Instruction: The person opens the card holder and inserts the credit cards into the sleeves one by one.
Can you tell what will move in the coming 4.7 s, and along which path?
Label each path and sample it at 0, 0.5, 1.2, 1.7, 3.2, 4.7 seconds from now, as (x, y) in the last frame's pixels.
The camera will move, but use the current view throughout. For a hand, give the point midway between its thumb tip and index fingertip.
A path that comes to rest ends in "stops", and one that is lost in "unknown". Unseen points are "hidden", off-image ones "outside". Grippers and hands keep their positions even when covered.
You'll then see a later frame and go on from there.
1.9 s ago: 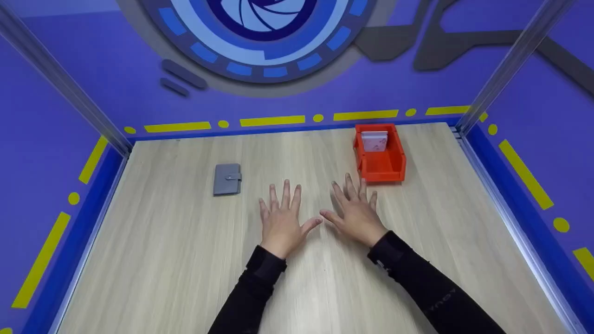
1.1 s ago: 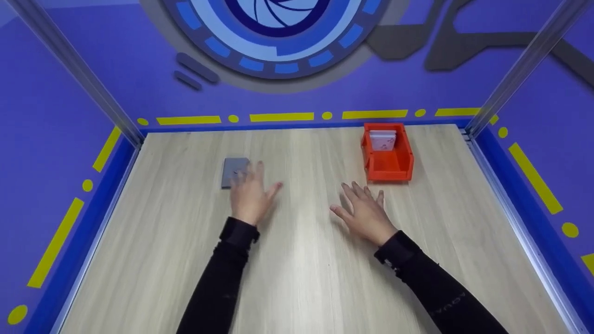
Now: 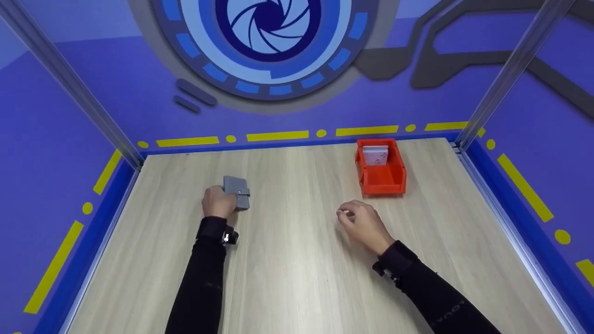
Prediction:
gray card holder: (237, 192) (257, 191) (306, 199) (325, 210) stops
left hand: (234, 197) (253, 192) (302, 204) (322, 216) (325, 214) (317, 209)

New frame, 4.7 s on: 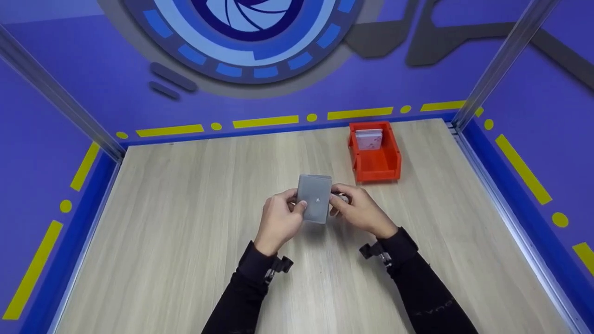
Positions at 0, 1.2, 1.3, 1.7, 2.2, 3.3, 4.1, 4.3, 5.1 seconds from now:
gray card holder: (315, 198) (317, 202) (317, 202) (318, 201) (319, 200) (314, 207) (316, 212) stops
left hand: (308, 200) (312, 204) (312, 203) (312, 201) (319, 210) (292, 212) stops
right hand: (329, 199) (331, 202) (330, 203) (329, 202) (330, 206) (339, 207) (342, 202) (340, 205) (338, 207)

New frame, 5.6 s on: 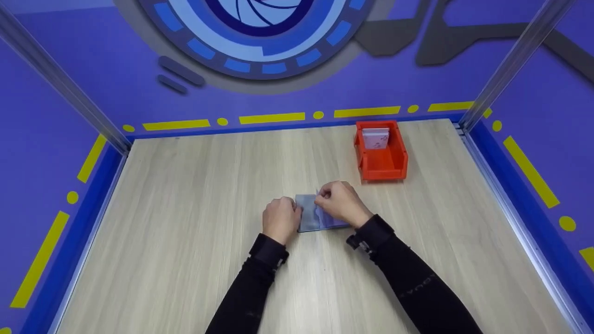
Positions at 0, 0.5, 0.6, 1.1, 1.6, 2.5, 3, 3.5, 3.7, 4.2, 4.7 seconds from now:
right hand: (323, 205) (310, 213) (310, 213) (310, 214) (329, 198) (381, 144) (379, 138) stops

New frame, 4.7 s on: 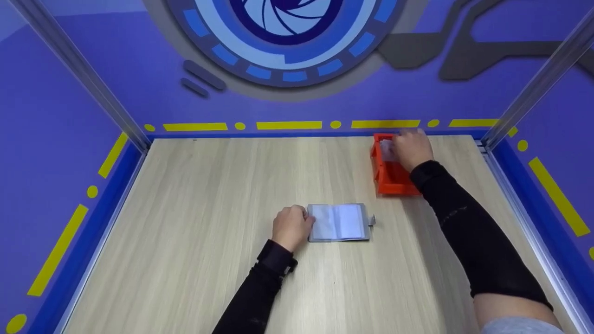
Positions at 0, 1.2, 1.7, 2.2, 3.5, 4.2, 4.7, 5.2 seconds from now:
pale pink credit card: (389, 150) (388, 145) (344, 205) (340, 219) (328, 220) (323, 222) stops
right hand: (398, 147) (395, 150) (352, 205) (349, 218) (341, 223) (336, 227) (337, 227) (354, 210)

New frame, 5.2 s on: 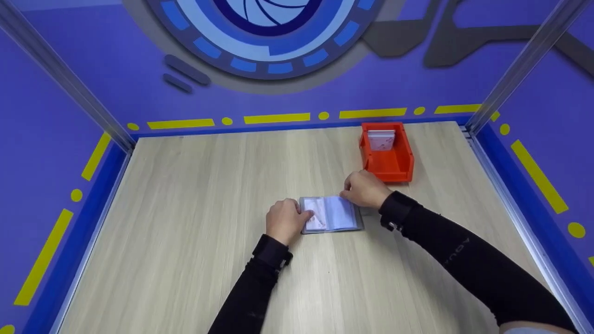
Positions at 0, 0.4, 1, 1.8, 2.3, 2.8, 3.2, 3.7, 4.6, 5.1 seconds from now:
right hand: (345, 200) (345, 204) (341, 204) (345, 203) (346, 207) (339, 200) (330, 200) (320, 205) (320, 205) (347, 169)

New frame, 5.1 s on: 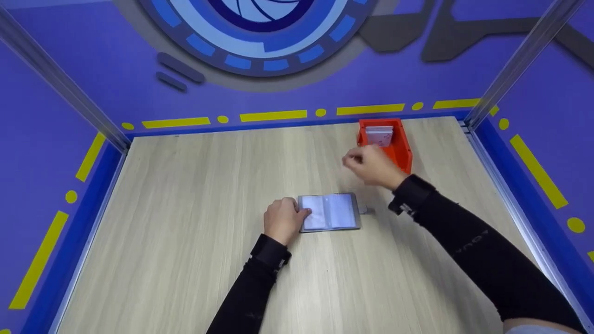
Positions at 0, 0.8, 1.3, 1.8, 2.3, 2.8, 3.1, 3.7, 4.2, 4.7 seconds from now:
pale pink credit card: (379, 138) (379, 138) (371, 135) (373, 137) (373, 136) (367, 131) (350, 146) (336, 180) (334, 200) (330, 204)
right hand: (345, 167) (383, 142) (382, 136) (384, 135) (383, 135) (374, 134) (358, 147) (346, 179) (345, 198) (342, 204)

